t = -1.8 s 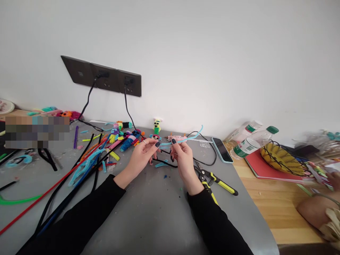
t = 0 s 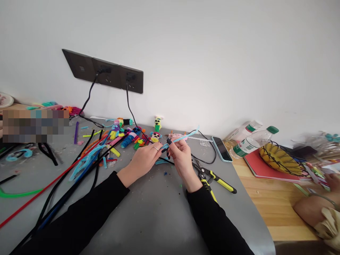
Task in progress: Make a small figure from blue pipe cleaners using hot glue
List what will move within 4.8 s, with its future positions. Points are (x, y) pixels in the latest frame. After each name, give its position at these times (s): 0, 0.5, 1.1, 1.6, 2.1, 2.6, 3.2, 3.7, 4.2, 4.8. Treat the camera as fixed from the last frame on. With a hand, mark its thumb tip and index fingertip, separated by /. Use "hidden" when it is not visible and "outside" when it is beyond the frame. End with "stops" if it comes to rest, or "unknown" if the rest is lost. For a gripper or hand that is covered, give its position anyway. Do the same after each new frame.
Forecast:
long light blue pipe cleaner: (180, 139) (182, 140) (179, 142) (180, 141) (180, 138) (186, 135) (181, 140) (183, 137) stops
left hand: (160, 149)/(162, 149) (158, 147)/(161, 149) (157, 144)/(158, 150) (157, 145)/(160, 150) (157, 146)/(162, 147) (160, 150)/(165, 150) (163, 153)/(156, 161) (165, 157)/(157, 164) (163, 157)/(157, 166) (165, 157)/(159, 167)

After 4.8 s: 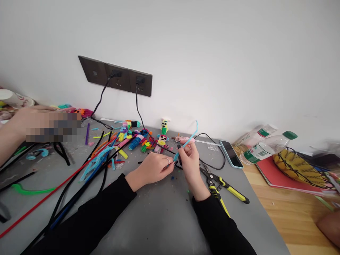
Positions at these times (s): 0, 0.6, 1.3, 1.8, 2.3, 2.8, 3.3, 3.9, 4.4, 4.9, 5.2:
pink pipe cleaner figure with blue ears: (160, 143) (160, 143) (160, 143) (160, 143) (160, 143) (160, 143) (160, 143) (161, 140) (149, 125) (154, 122) (154, 123)
left hand: (172, 161)/(166, 171) (118, 126)/(120, 122) (128, 134)/(135, 132) (142, 142)/(150, 144) (142, 128)/(148, 120) (138, 141)/(134, 138) (159, 149)/(154, 140) (160, 149)/(163, 128) (149, 135)/(150, 113) (155, 130)/(156, 113) (154, 131)/(156, 115)

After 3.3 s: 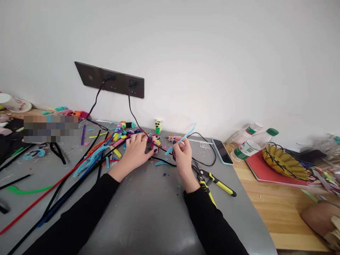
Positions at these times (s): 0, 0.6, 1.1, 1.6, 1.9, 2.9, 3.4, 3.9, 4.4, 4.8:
pink pipe cleaner figure with blue ears: (156, 142) (154, 139) (143, 125) (148, 122) stops
left hand: (152, 148)/(148, 139) (154, 147)/(157, 127) (143, 135)/(144, 114) (149, 130)/(150, 113) (148, 131)/(150, 116) (165, 146)/(164, 152) (162, 151)/(164, 155) (158, 150)/(163, 150) (161, 152)/(165, 153) (160, 151)/(163, 153)
right hand: (174, 144)/(176, 140) (174, 142)/(176, 140) (173, 143)/(175, 140) (174, 143)/(175, 139) (174, 142)/(175, 140) (172, 142)/(175, 140) (166, 144)/(168, 144) (175, 136)/(176, 148) (172, 137)/(173, 148) (172, 137)/(174, 149)

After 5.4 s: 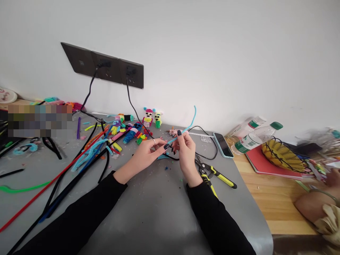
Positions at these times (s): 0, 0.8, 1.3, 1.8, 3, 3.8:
long light blue pipe cleaner: (184, 132) (167, 133) (174, 138) (171, 131) (178, 134) (163, 132)
left hand: (167, 147)/(167, 148) (158, 135)/(153, 137) (160, 138)/(155, 139) (158, 136)/(154, 138) (160, 137)/(159, 140) (152, 128)/(149, 134)
right hand: (179, 130)/(177, 141) (170, 138)/(172, 137) (170, 138)/(166, 140) (182, 132)/(180, 135) (173, 137)/(173, 135) (172, 143)/(167, 138)

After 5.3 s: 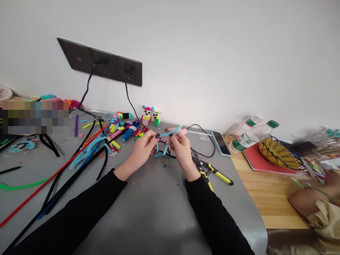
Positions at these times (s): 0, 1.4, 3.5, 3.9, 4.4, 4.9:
long light blue pipe cleaner: (172, 133) (181, 132) (172, 132) (177, 138) (180, 143) (181, 144)
left hand: (159, 136)/(156, 142) (163, 148)/(162, 153) (165, 151)/(160, 157) (168, 155)/(163, 163) (175, 160)/(167, 166) (177, 161)/(167, 165)
right hand: (169, 132)/(167, 133) (176, 128)/(177, 140) (180, 129)/(178, 131) (188, 125)/(183, 124) (188, 128)/(188, 129) (190, 128)/(190, 128)

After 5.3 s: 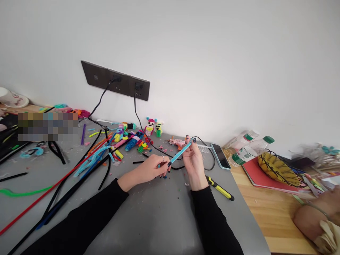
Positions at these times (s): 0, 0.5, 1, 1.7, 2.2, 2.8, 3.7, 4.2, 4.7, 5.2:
long light blue pipe cleaner: (180, 152) (182, 151) (181, 152) (181, 154) (179, 159) (178, 154) (172, 145) (175, 146) (168, 145) (163, 147)
left hand: (170, 166)/(165, 172) (169, 164)/(163, 170) (168, 165)/(164, 170) (171, 165)/(166, 171) (173, 169)/(166, 178) (173, 166)/(168, 174) (168, 153)/(160, 162) (168, 151)/(164, 152) (166, 149)/(164, 148) (163, 145)/(158, 145)
right hand: (191, 139)/(191, 141) (194, 136)/(192, 138) (193, 137)/(194, 140) (191, 140)/(197, 141) (190, 141)/(196, 144) (182, 139)/(181, 140) (171, 145)/(169, 142) (175, 143)/(174, 147) (171, 145)/(169, 144) (167, 149)/(167, 149)

